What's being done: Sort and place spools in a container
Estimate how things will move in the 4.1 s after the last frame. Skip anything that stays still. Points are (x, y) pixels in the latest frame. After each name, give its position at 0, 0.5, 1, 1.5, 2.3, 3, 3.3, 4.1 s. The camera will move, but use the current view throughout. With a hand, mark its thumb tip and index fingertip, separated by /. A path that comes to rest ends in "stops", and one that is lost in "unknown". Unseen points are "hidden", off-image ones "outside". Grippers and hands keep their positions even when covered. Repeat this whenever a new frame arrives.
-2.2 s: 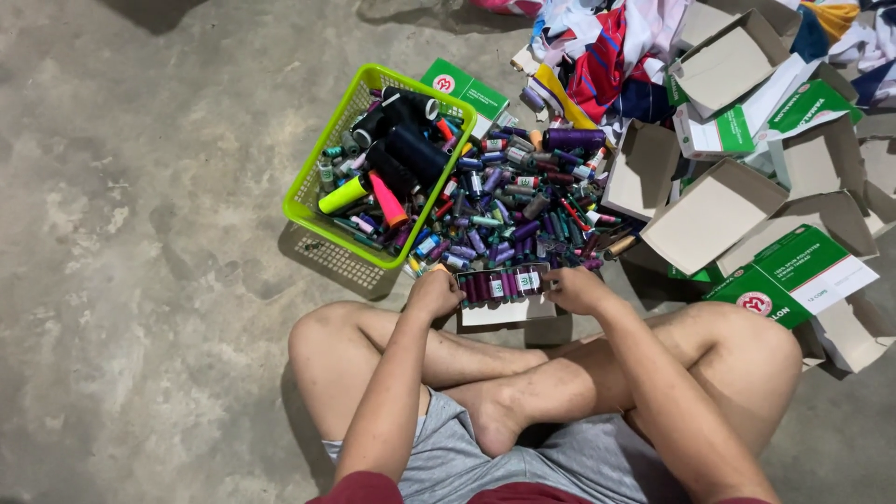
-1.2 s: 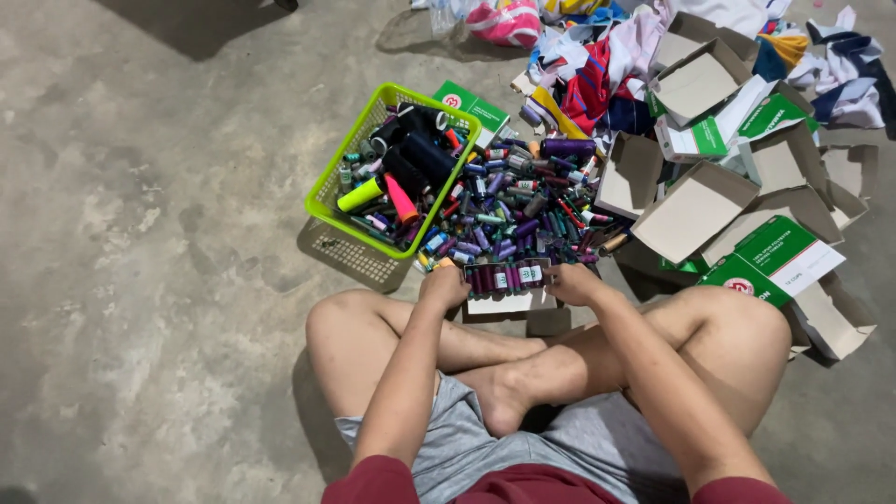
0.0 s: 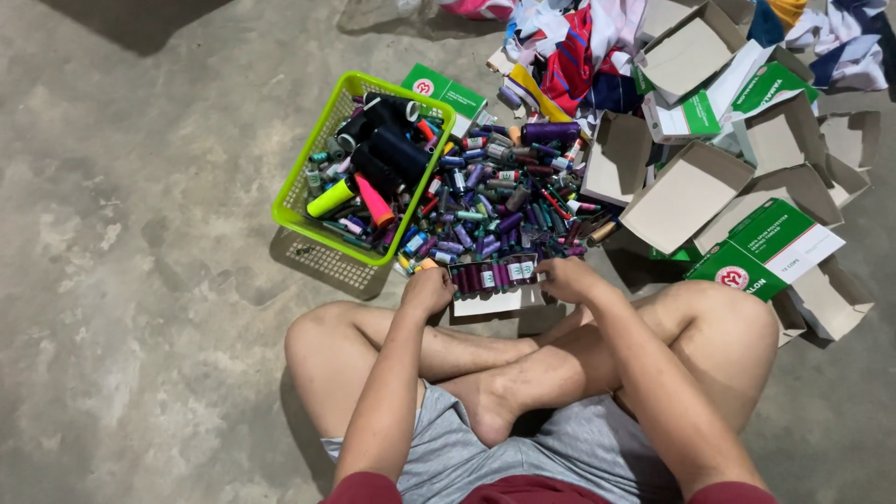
small maroon thread spool: hidden hidden (577, 244) (577, 240) (525, 240) (515, 242) (519, 245) (485, 214)
left hand: (455, 288)/(449, 293) (455, 286)/(447, 291) (458, 276)/(454, 278) (459, 275)/(458, 276) (517, 253)/(513, 223) (517, 250)/(516, 238) (522, 253)/(524, 232) (492, 220)/(485, 205)
right hand: (538, 285)/(536, 274) (540, 286)/(534, 274) (574, 241)/(575, 233) (567, 239)/(578, 235) (537, 239)/(527, 231) (537, 256)/(536, 199) (538, 241)/(526, 231) (550, 223)/(549, 214)

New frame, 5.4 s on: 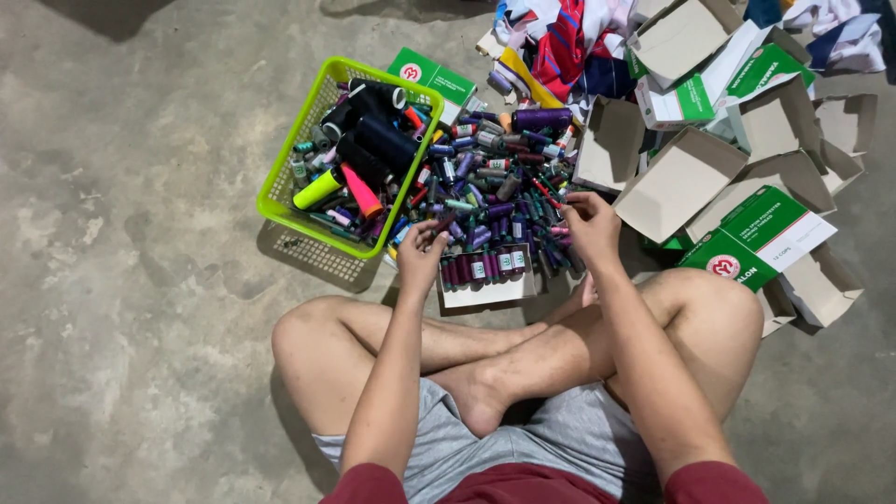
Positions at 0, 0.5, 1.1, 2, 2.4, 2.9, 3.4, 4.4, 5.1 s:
neon pink thread cone: (361, 192) (361, 192) (361, 192) (361, 192) (361, 192) (361, 192) (320, 184) (112, 134) (112, 134)
large navy thread cone: (386, 143) (386, 143) (386, 143) (386, 143) (386, 143) (386, 143) (386, 143) (367, 137) (277, 187)
large purple thread spool: (540, 119) (540, 119) (540, 119) (550, 118) (525, 131) (509, 122) stops
left hand: (446, 235)/(436, 222) (471, 235)/(469, 218) (525, 198)/(526, 169) (538, 137)/(535, 112) (521, 160)/(514, 135) (340, 200)/(340, 194) (316, 194)/(325, 185) (305, 186)/(301, 177) (314, 176)/(292, 165)
right hand: (561, 209)/(563, 198) (529, 239)/(524, 220) (546, 210)/(545, 199) (548, 202)/(550, 190) (548, 203)/(551, 192) (521, 225)/(513, 219) (354, 204)/(364, 196) (373, 164)/(384, 116) (332, 179)/(327, 177)

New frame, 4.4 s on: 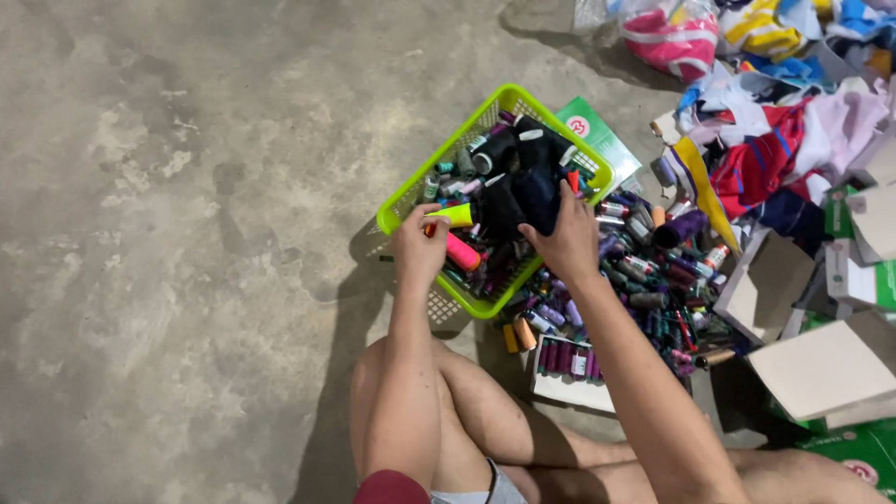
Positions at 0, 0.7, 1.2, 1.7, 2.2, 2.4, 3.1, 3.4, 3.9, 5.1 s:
large navy thread cone: (540, 200) (443, 237) (473, 244) (488, 258) stops
black thread cone: (501, 207) (501, 207) (517, 192) (425, 206) (420, 204) (491, 234) (440, 201) (459, 204) (439, 199) (438, 195)
left hand: (446, 222)/(442, 209) (466, 221)/(442, 195) (492, 225)/(468, 206) (449, 197)/(415, 195) (442, 181)/(402, 193) (505, 256)/(498, 217) (450, 191)/(429, 190) (463, 200)/(455, 183) (460, 193)/(425, 188) (466, 207)/(460, 196)
right hand: (525, 224)/(560, 180) (487, 233)/(482, 227) (520, 202)/(533, 193) (507, 245)/(499, 208) (511, 235)/(512, 219) (510, 250)/(505, 203) (557, 194)/(553, 184) (494, 231)/(504, 178) (506, 211)/(504, 206) (533, 204)/(552, 176)

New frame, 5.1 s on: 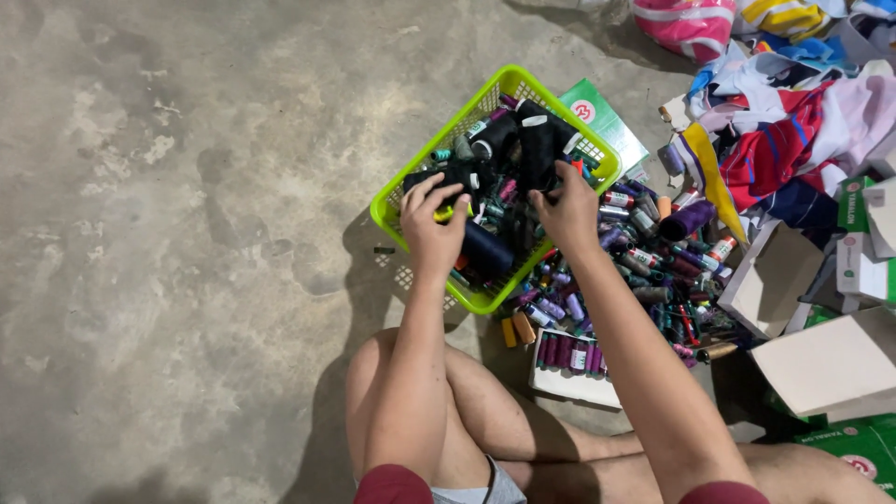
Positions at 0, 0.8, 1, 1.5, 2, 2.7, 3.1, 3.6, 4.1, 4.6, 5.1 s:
black thread cone: (539, 153) (473, 181) (469, 180) (516, 224) (496, 187) (515, 202) (485, 163) (477, 162) (506, 189) (503, 189) (510, 193)
left hand: (466, 199)/(460, 187) (491, 207)/(464, 183) (482, 201)/(451, 168) (506, 244)/(509, 206) (497, 212)/(482, 195) (505, 235)/(503, 200) (482, 197)/(459, 169) (485, 192)/(458, 170) (502, 225)/(492, 188) (507, 211)/(489, 192) (517, 203)/(490, 188)
right hand: (537, 194)/(558, 165) (494, 225)/(491, 206) (535, 217)/(532, 208) (556, 221)/(550, 207) (538, 230)/(529, 221) (633, 318)/(640, 299) (605, 303)/(606, 281) (577, 211)/(581, 204) (558, 212)/(567, 194) (544, 229)/(562, 217) (598, 229)/(607, 233)

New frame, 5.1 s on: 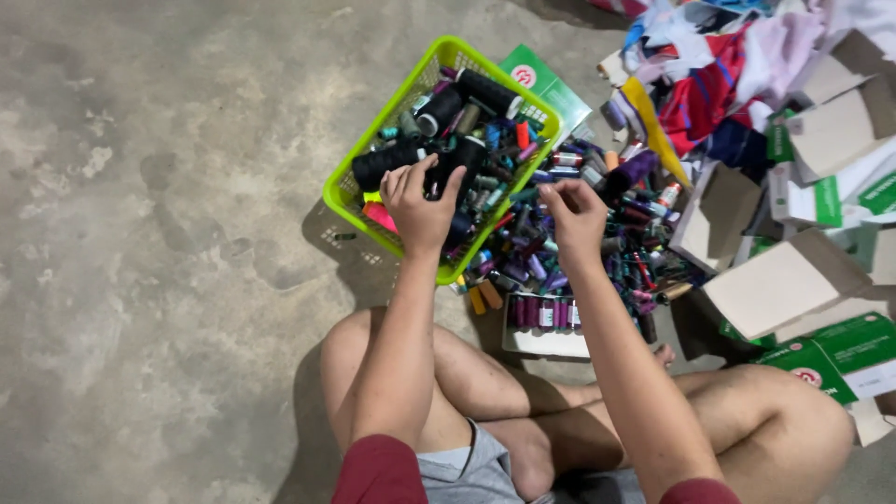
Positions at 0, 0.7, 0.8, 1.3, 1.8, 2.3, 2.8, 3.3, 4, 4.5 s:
black thread cone: (461, 165) (461, 171) (461, 171) (461, 171) (461, 171) (461, 171) (464, 172) (462, 186) (468, 189) (470, 188)
black thread cone: (489, 94) (489, 94) (489, 94) (489, 94) (489, 94) (489, 94) (489, 94) (489, 94) (464, 125) (483, 208)
small teal thread spool: (557, 188) (607, 318) (630, 325) (667, 325) (644, 284) (562, 223) hidden hidden hidden hidden
left hand: (462, 169)/(434, 158) (588, 314)/(597, 308) (578, 306)/(582, 307) (548, 289)/(551, 294) (486, 237)/(495, 238) (460, 189)/(458, 180) (473, 211)/(442, 169) (423, 183)/(419, 172) (453, 183)/(432, 162) (460, 184)/(449, 167)
right hand: (543, 188)/(552, 191) (635, 317)/(639, 299) (654, 326)/(661, 308) (688, 337)/(695, 323) (663, 301)/(665, 299) (569, 209)/(571, 205) (511, 166)/(514, 161) (521, 151)/(516, 137) (480, 156)/(491, 133) (486, 134)/(469, 122)

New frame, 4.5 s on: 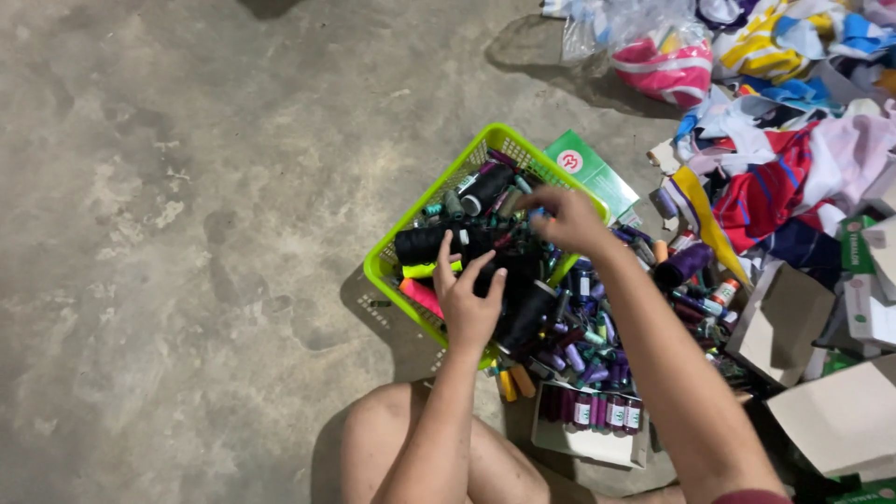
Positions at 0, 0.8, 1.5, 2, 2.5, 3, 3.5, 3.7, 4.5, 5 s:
neon yellow thread cone: (423, 269) (423, 269) (423, 269) (423, 269) (423, 269) (423, 269) (423, 269) (428, 265) (517, 203) (517, 203)
black thread cone: (511, 272) (509, 272) (506, 272) (504, 272) (504, 272) (503, 249) (491, 249) stops
black thread cone: (525, 316) (525, 316) (528, 340) (537, 336) (509, 170) stops
black thread cone: (484, 190) (552, 192) (523, 225) stops
left hand: (501, 271)/(492, 254) (489, 269)/(481, 252) (482, 267)/(476, 253) (466, 266)/(462, 255) (437, 267)/(421, 255) (428, 264)/(399, 249) (407, 272)/(396, 258) (400, 271)/(389, 263) (462, 281)/(442, 260) (440, 263)/(442, 255)
right hand: (531, 220)/(515, 207) (569, 180)/(583, 170) (549, 331)/(560, 323) (575, 319)/(575, 321) (539, 247)/(546, 230) (514, 270)/(528, 237) (475, 270)/(479, 270) (455, 261)/(461, 264) (562, 236)/(554, 230) (467, 327)/(491, 287)

